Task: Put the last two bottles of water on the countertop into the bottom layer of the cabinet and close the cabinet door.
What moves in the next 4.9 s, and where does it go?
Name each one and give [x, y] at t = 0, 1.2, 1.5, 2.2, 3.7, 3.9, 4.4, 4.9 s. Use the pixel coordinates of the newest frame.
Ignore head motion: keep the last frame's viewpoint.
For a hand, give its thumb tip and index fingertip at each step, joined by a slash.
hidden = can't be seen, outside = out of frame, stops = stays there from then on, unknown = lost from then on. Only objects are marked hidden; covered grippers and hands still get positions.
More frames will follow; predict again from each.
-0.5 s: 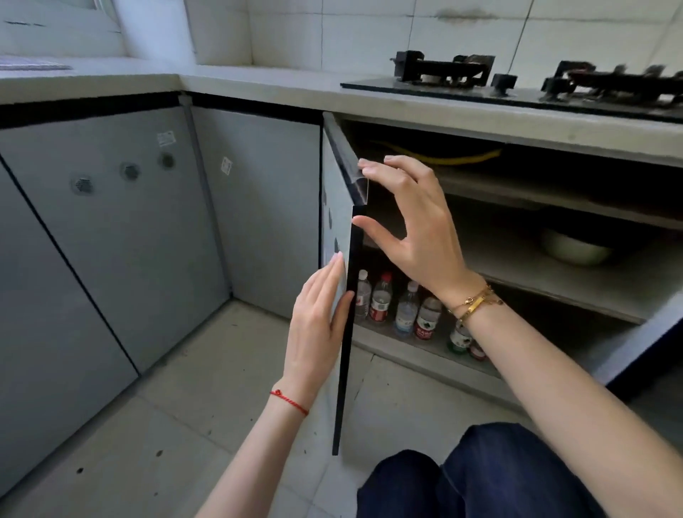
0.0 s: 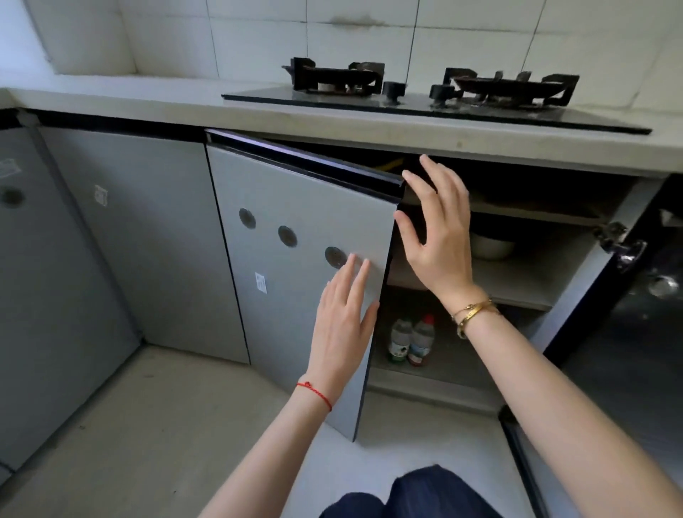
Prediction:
grey left-hinged cabinet door with vents: [299, 278] [311, 264] [308, 273] [308, 273] [308, 273] [308, 273] [310, 263] [309, 261]
grey right-hinged cabinet door with vents: [624, 363] [624, 363] [624, 363] outside [527, 357] [513, 322] [511, 297] [510, 290]
left hand: [374, 302]/[364, 261] [386, 268]/[388, 234] [442, 291]/[452, 246] outside [446, 324]/[444, 269] [416, 291]/[418, 242] [398, 258]/[399, 215] [382, 246]/[382, 205]
right hand: [403, 206]/[413, 172] [447, 217]/[474, 176] [521, 292]/[561, 246] outside [470, 296]/[487, 246] [437, 265]/[451, 218] [421, 238]/[434, 195] [415, 236]/[431, 190]

